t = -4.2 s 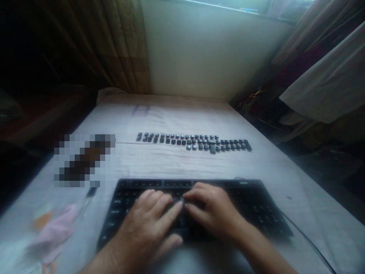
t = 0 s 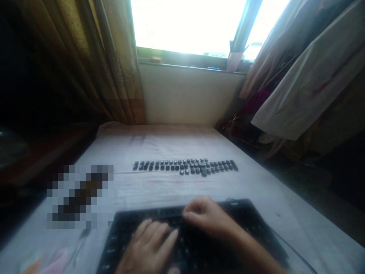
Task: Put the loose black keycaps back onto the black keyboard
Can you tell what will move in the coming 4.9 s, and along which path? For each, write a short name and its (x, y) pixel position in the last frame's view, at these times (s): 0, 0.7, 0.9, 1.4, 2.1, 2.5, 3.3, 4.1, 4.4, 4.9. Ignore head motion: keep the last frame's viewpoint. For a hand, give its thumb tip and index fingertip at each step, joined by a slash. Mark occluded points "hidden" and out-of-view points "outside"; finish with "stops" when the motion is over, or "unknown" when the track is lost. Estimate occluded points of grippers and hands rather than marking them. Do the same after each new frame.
black keyboard: (190, 240) (191, 240) (189, 240) (181, 225) stops
small black keycap: (182, 172) (182, 172) (183, 172) (186, 193) (180, 212) (179, 212) (179, 212) hidden hidden hidden
left hand: (178, 265)/(175, 233) (177, 271)/(176, 233) outside/(178, 234) (162, 250)/(170, 217) (176, 245)/(179, 218) (178, 245)/(179, 218) (179, 244)/(178, 217) (179, 246)/(178, 218) (177, 247)/(178, 219) (171, 247)/(177, 219)
right hand: (185, 216)/(181, 221) (183, 173)/(183, 172) (183, 173)/(183, 172) (189, 195)/(186, 192) (183, 215)/(178, 212) (181, 216)/(178, 215) (182, 209)/(179, 212) (197, 188)/(193, 187) (198, 191)/(197, 195) (197, 179)/(195, 179)

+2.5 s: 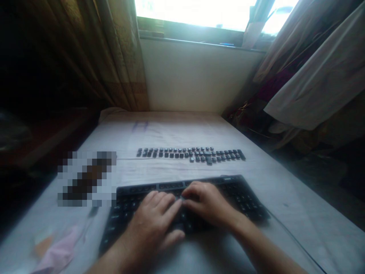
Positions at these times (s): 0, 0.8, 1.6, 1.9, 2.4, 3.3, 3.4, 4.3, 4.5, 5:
small black keycap: (192, 160) (192, 160) (192, 160) (192, 160) (192, 160) (193, 159) (193, 160) (189, 197) (188, 200) (189, 202)
left hand: (182, 228)/(182, 204) (182, 227)/(182, 203) (183, 229)/(182, 203) (180, 230)/(182, 204) (175, 230)/(181, 205) (174, 228)/(182, 206) (175, 229)/(181, 206) (181, 233)/(185, 208) (186, 234)/(188, 207) (186, 233)/(189, 206)
right hand: (185, 202)/(181, 201) (185, 196)/(183, 198) (201, 176)/(197, 174) (202, 178)/(201, 183) (202, 167)/(199, 167) (193, 161)/(193, 160) (193, 161)/(192, 160) (192, 203)/(188, 199) stops

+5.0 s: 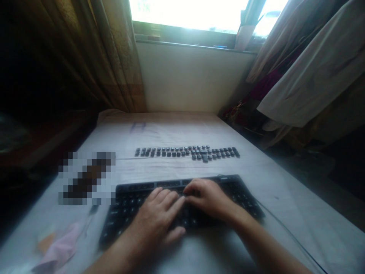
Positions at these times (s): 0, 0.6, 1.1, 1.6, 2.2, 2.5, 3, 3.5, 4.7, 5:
small black keycap: (194, 158) (194, 158) (194, 158) (194, 158) (194, 158) (194, 158) (194, 156) (192, 176) (188, 197) (190, 195)
left hand: (183, 225)/(186, 200) (183, 226)/(186, 201) (183, 226)/(186, 202) (176, 223)/(185, 201) (169, 226)/(180, 204) (169, 226)/(180, 204) (170, 225)/(181, 204) (173, 226)/(183, 204) (187, 231)/(190, 202) (185, 228)/(189, 202)
right hand: (188, 197)/(184, 196) (188, 192)/(186, 193) (188, 192)/(186, 195) (200, 177)/(197, 179) (200, 174)/(197, 176) (199, 158)/(195, 157) (196, 157)/(194, 157) (195, 179)/(191, 176) (192, 198)/(186, 198) (193, 192)/(191, 193)

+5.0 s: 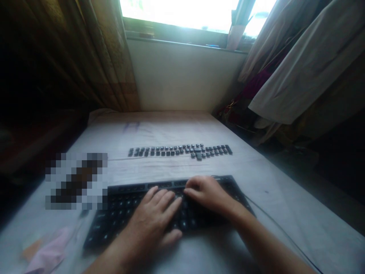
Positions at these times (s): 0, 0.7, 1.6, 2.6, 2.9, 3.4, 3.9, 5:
small black keycap: (193, 156) (193, 156) (193, 156) (192, 156) (191, 183) (189, 194) stops
left hand: (179, 227)/(182, 200) (177, 227)/(182, 201) (174, 225)/(179, 201) (173, 227)/(181, 202) (174, 225)/(181, 201) (178, 225)/(187, 201) (189, 225)/(190, 198) (189, 224)/(191, 198)
right hand: (186, 190)/(185, 191) (185, 194)/(184, 196) (199, 160)/(196, 161) (193, 157)/(192, 156) (194, 186)/(190, 185) (193, 198)/(188, 196) (192, 197)/(189, 197) (194, 192)/(189, 197)

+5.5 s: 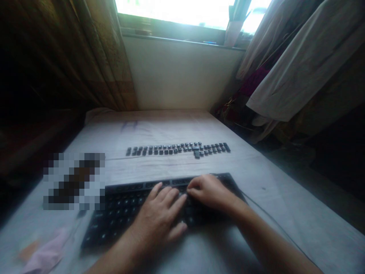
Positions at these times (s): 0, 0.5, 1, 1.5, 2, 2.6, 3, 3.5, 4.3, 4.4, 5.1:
large black keycap: (197, 154) (197, 154) (197, 154) (197, 153) (196, 153) (196, 195) (195, 197) (197, 193) (197, 195) (197, 196) (194, 197)
left hand: (186, 221)/(188, 197) (182, 221)/(187, 197) (180, 225)/(182, 197) (183, 227)/(182, 198) (175, 224)/(183, 198) (174, 224)/(182, 198) (177, 226)/(186, 199) (189, 232)/(196, 202) (190, 228)/(196, 201) (190, 227)/(196, 201) (187, 224)/(196, 201)
right hand: (190, 191)/(186, 193) (190, 189)/(185, 192) (200, 173)/(198, 176) (200, 158)/(198, 152) (197, 158)/(197, 152) (200, 204)/(197, 194) (201, 204)/(197, 195) (200, 197)/(194, 193) (199, 192)/(194, 194) (200, 192)/(195, 194) (208, 172)/(205, 174)

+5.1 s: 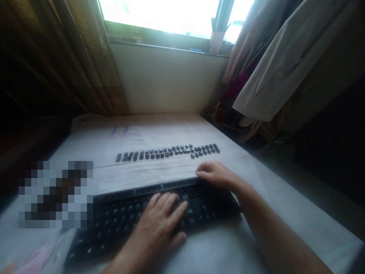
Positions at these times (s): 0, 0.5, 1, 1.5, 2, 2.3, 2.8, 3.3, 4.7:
left hand: (179, 228)/(187, 204) (181, 229)/(187, 202) (192, 225)/(190, 202) (184, 208)/(184, 195) (188, 208)/(187, 198) (186, 203)/(186, 200) (181, 201)/(183, 197) (175, 202)/(186, 196) (174, 230)/(180, 202)
right hand: (199, 174)/(196, 176) (209, 173)/(208, 176) (208, 173)/(208, 176) (208, 173)/(209, 177) (207, 173)/(208, 177) (208, 173)/(208, 176) (208, 173)/(208, 176) (207, 173)/(208, 177) (188, 205)/(182, 201)

